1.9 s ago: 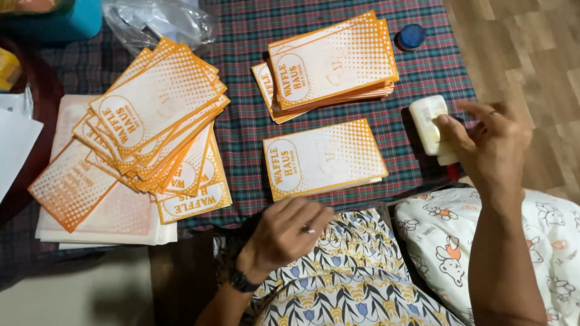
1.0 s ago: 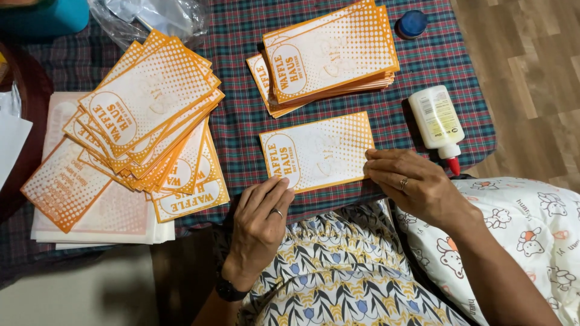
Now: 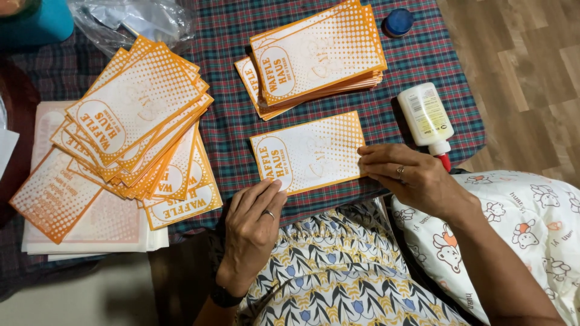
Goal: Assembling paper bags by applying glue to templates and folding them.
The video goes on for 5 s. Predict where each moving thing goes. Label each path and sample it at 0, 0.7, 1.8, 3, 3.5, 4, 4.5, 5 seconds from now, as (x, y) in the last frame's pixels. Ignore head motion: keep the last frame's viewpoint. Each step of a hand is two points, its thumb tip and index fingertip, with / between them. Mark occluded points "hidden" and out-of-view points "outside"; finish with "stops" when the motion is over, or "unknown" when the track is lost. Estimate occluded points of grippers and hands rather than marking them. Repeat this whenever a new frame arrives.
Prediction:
orange and white Waffle Haus paper bag: (309, 154) (310, 155) (319, 163) (327, 213) (332, 210) (333, 140) (314, 153) (312, 154)
left hand: (288, 197)/(281, 201) (261, 200)/(271, 182) (286, 207)/(285, 199) (262, 223)/(254, 217) (268, 220)/(262, 210) (272, 187)/(269, 178) (272, 194)/(273, 186) (274, 190)/(268, 185)
right hand: (370, 178)/(360, 171) (362, 176)/(359, 168) (377, 193)/(374, 169) (388, 199)/(384, 192) (395, 201)/(390, 191) (418, 177)/(402, 166) (376, 183)/(362, 174) (357, 177)/(353, 156)

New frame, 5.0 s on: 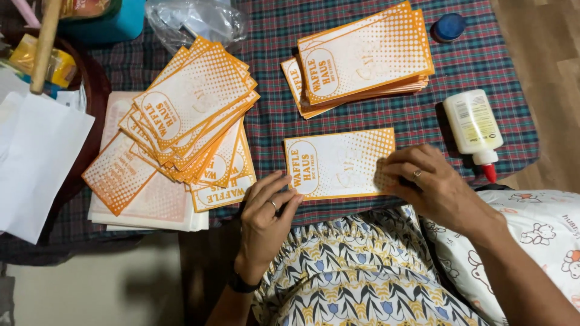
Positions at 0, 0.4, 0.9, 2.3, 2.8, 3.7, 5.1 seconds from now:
orange and white Waffle Haus paper bag: (341, 164) (339, 166) (347, 166) (313, 187) (192, 106) stops
orange and white Waffle Haus paper bag: (364, 57) (364, 57) (364, 57) (369, 86) (348, 160) (352, 153) (364, 156)
left hand: (301, 196)/(296, 190) (290, 200)/(297, 188) (336, 161)/(332, 143) (277, 186)/(286, 171) (261, 144)/(238, 119) (326, 182)/(326, 178) (312, 186)/(318, 176)
right hand: (386, 190)/(383, 169) (387, 193)/(375, 135) (377, 201)/(371, 135) (407, 110)/(377, 91) (409, 173)/(392, 150) (438, 159)/(420, 161) (402, 188)/(376, 176)

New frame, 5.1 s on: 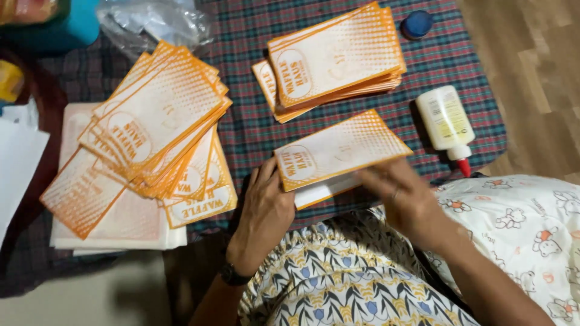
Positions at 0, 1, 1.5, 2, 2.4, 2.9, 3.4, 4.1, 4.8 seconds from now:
left hand: (292, 187)/(297, 177) (305, 195)/(308, 162) (306, 204)/(308, 160) (303, 203)/(305, 157) (303, 203)/(305, 157) (309, 203)/(304, 161) (310, 204)/(306, 162) (310, 203)/(305, 162) (303, 205)/(306, 159)
right hand: (380, 183)/(354, 173) (339, 223)/(315, 200) (331, 227)/(316, 200) (340, 221)/(343, 183) (353, 219)/(347, 184) (375, 202)/(360, 176) (388, 197)/(382, 169) (392, 197)/(373, 174) (406, 196)/(366, 180)

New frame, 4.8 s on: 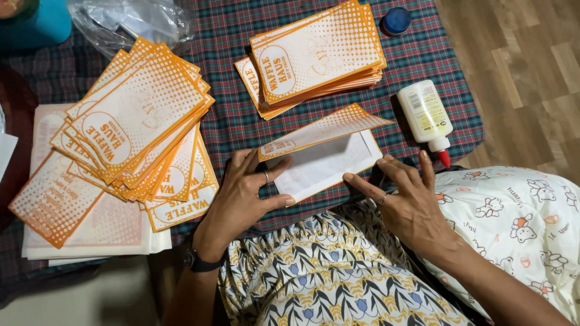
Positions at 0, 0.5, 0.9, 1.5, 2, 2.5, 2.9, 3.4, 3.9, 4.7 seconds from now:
white glue bottle with red nozzle: (425, 114) (425, 114) (425, 114) (425, 114) (425, 114) (425, 114) (425, 114) (425, 114) (422, 115) (383, 102)
orange and white Waffle Haus paper bag: (323, 151) (323, 150) (323, 152) (322, 152) (325, 152) (324, 151) (320, 159) (298, 148) (296, 151) (291, 145)
left hand: (291, 203)/(293, 157) (291, 203)/(293, 158) (296, 203)/(292, 162) (292, 201)/(292, 162) (296, 205)/(293, 163) (297, 208)/(293, 161) (302, 195)/(280, 157) (327, 171)/(308, 187) (340, 169)/(309, 170) (340, 176)/(318, 120)
right hand: (392, 191)/(353, 177) (396, 183)/(379, 163) (381, 192)/(363, 179) (360, 202)/(315, 191) (340, 203)/(288, 207) (398, 183)/(384, 165) (392, 196)/(358, 179) (382, 190)/(357, 173) (420, 125)/(432, 97) (375, 115)/(397, 95)

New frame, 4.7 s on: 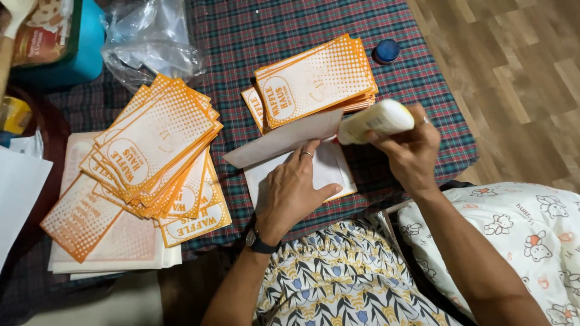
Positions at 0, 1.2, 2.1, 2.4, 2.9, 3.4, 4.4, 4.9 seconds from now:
white glue bottle with red nozzle: (375, 122) (367, 176) (369, 135) (415, 134) (414, 127) stops
orange and white Waffle Haus paper bag: (292, 163) (292, 163) (295, 167) (298, 181) (299, 185) (291, 178) (292, 170) (288, 174)
left hand: (338, 191)/(316, 140) (316, 163)/(317, 148) (312, 176)/(314, 171) (309, 230)/(307, 236) (279, 222)/(278, 215) (276, 217)/(275, 208) (298, 188)/(273, 155) (305, 200)/(265, 156)
right hand: (369, 134)/(388, 115) (358, 188)/(377, 167) (363, 147)/(374, 125) (415, 122)/(427, 109) (353, 191)/(344, 193) (338, 198)/(328, 195) (316, 181)/(307, 138) (313, 195)/(301, 143)

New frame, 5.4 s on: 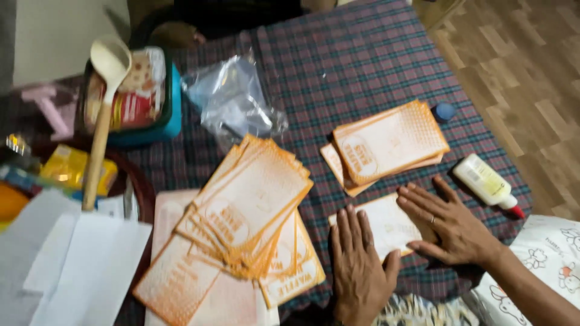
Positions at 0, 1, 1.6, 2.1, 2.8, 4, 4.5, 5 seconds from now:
orange and white Waffle Haus paper bag: (381, 228) (378, 216) (394, 216) (396, 221) (398, 225) (399, 223) (396, 220) (355, 213)
left hand: (401, 250)/(361, 211) (394, 233)/(357, 201) (404, 237)/(370, 199) (410, 245)/(377, 205) (385, 267)/(382, 257) (381, 266)/(379, 259) (414, 267)/(409, 238) (316, 234)/(300, 231)
right hand: (411, 246)/(400, 198) (407, 237)/(397, 190) (430, 232)/(412, 188) (411, 242)/(405, 196) (421, 247)/(412, 196) (431, 244)/(432, 242) (419, 243)/(414, 202) (424, 166)/(414, 151)

